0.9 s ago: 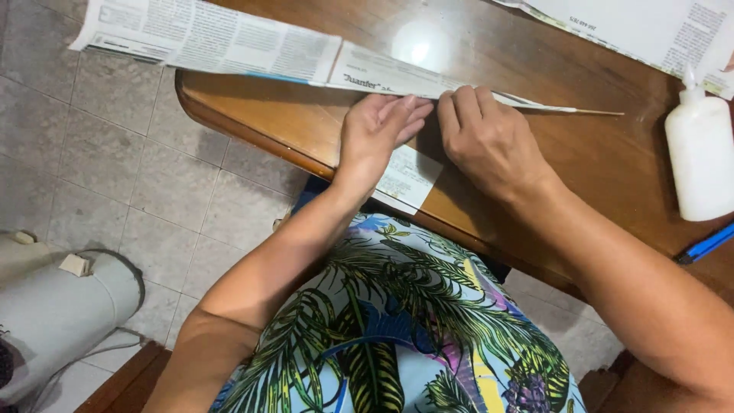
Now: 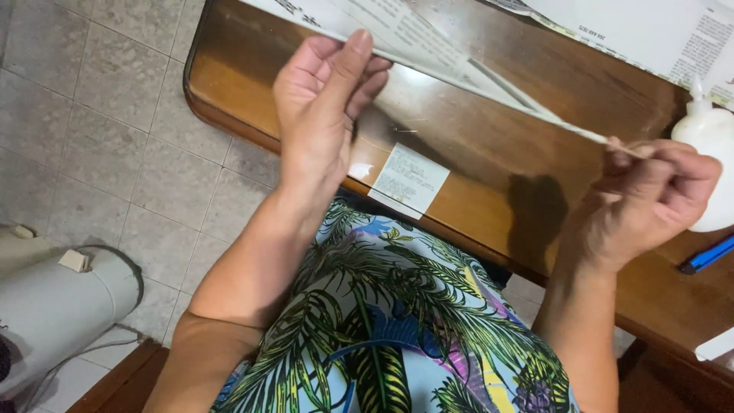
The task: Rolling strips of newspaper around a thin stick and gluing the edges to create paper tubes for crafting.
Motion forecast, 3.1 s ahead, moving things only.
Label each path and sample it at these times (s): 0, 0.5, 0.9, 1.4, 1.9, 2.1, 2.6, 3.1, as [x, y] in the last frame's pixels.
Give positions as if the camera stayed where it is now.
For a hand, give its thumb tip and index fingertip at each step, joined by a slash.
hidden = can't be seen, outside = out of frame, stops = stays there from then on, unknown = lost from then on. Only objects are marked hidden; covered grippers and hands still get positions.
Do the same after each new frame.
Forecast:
newspaper strip rolled around a thin stick: [407, 48] [429, 50] [433, 55] [425, 62] [415, 55] [427, 67] [421, 69] [408, 76]
left hand: [361, 48]/[358, 45] [402, 69]/[392, 63] [413, 75]/[403, 62] [421, 87]/[409, 65] [382, 64]/[392, 74] [389, 74]/[399, 85] [411, 91]/[401, 63] [411, 98]/[395, 62]
right hand: [658, 157]/[659, 153] outside outside/[719, 147] [732, 182]/[722, 156] [717, 187]/[728, 165] [714, 186]/[726, 171] [718, 189]/[728, 179] [709, 193]/[716, 198]

